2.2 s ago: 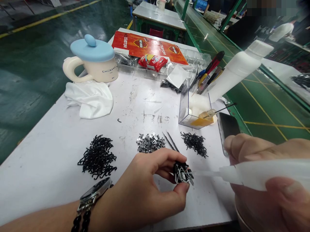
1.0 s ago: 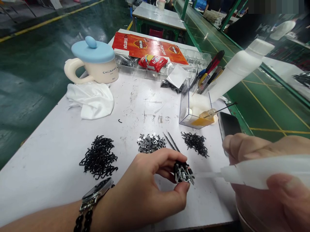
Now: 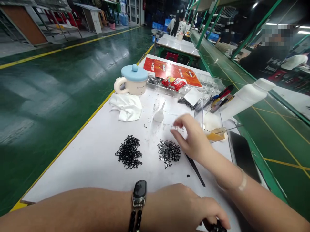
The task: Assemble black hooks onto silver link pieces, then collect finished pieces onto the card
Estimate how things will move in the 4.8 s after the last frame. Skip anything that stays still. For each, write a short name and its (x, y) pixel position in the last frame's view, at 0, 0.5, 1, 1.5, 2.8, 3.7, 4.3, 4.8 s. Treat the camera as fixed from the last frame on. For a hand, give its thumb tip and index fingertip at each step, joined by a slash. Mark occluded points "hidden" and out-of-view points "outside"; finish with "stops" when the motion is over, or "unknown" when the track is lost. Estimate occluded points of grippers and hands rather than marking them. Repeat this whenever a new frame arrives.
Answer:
black and silver link assembly: (215, 226) (216, 221) (218, 216) (207, 177) (209, 181) (200, 164) stops
small silver link piece: hidden hidden hidden (206, 153) (206, 153) (216, 167) (204, 160) (204, 161)
left hand: outside/(227, 231) outside outside/(224, 213) (211, 195)/(210, 168) (209, 198)/(212, 171) (196, 172)/(206, 153) (198, 172)/(206, 152) (197, 174)/(201, 154)
right hand: (173, 133)/(174, 129) (172, 164)/(170, 164) (193, 156)/(192, 159) (210, 155)/(210, 153) (211, 156)/(212, 153) (215, 171)/(217, 165) (207, 164)/(206, 161) (209, 165)/(209, 163)

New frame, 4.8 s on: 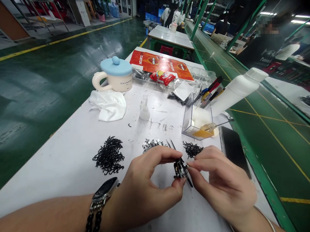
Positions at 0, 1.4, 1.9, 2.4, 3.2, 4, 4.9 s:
left hand: (177, 181)/(182, 157) (175, 178)/(185, 161) (176, 180)/(185, 162) (177, 182)/(187, 164) (183, 180)/(185, 161) (183, 181)/(181, 162) (180, 174)/(187, 155)
right hand: (191, 169)/(190, 168) (192, 179)/(188, 173) (193, 178)/(191, 178) (193, 172)/(192, 177) (189, 171)/(191, 168) (188, 172)/(187, 169) (196, 183)/(189, 169)

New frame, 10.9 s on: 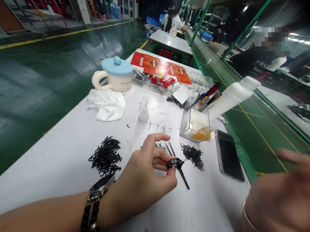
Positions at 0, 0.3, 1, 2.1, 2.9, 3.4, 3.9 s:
black and silver link assembly: (175, 164) (181, 171) (183, 173) (184, 174) (188, 165) (185, 173) hidden
left hand: (176, 171)/(170, 142) (182, 172)/(172, 148) (183, 173)/(172, 156) (184, 173)/(162, 155) (182, 162)/(173, 159) (188, 183)/(174, 163) unknown

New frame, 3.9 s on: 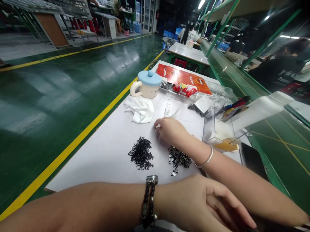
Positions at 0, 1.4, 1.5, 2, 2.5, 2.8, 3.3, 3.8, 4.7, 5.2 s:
black and silver link assembly: hidden (231, 188) (231, 188) (230, 187) (230, 189) (233, 190) (228, 182) (227, 181) (223, 176) (224, 181)
small black hook: (158, 126) (237, 180) (236, 181) (230, 180) (229, 179) (230, 180) (227, 175) (224, 172) (223, 171) (223, 175)
right hand: (160, 128)/(156, 129) (243, 181)/(246, 182) (239, 182)/(244, 182) (232, 182)/(236, 182) (238, 181)/(236, 181) (237, 180)/(237, 179) (236, 175)/(232, 174) (234, 176)/(230, 170) (231, 171)/(229, 169) (234, 173)/(228, 174)

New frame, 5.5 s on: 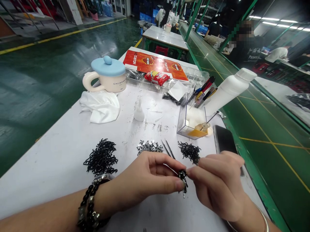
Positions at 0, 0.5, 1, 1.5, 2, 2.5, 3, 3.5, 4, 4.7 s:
black and silver link assembly: (183, 181) (186, 189) (186, 190) (187, 201) (186, 211) (187, 208) (180, 181) (172, 162) stops
small black hook: (186, 172) (189, 178) (187, 178) hidden hidden hidden hidden hidden hidden hidden
small black hook: hidden hidden hidden hidden hidden hidden hidden hidden (194, 155) (184, 164)
left hand: (186, 189)/(186, 173) (187, 198)/(189, 179) (186, 199)/(190, 179) (189, 211)/(191, 195) (188, 221)/(188, 203) (187, 222)/(185, 202) (178, 180)/(187, 170) (170, 159)/(181, 154) (170, 161)/(181, 155) (172, 161)/(181, 158)
right hand: (197, 169)/(190, 173) (199, 175)/(192, 180) (199, 179)/(188, 172) (192, 194)/(183, 188) (189, 205)/(182, 199) (192, 203)/(182, 198) (204, 157)/(200, 157) (185, 153)/(183, 154) (195, 155)/(195, 157) (191, 164)/(187, 168)

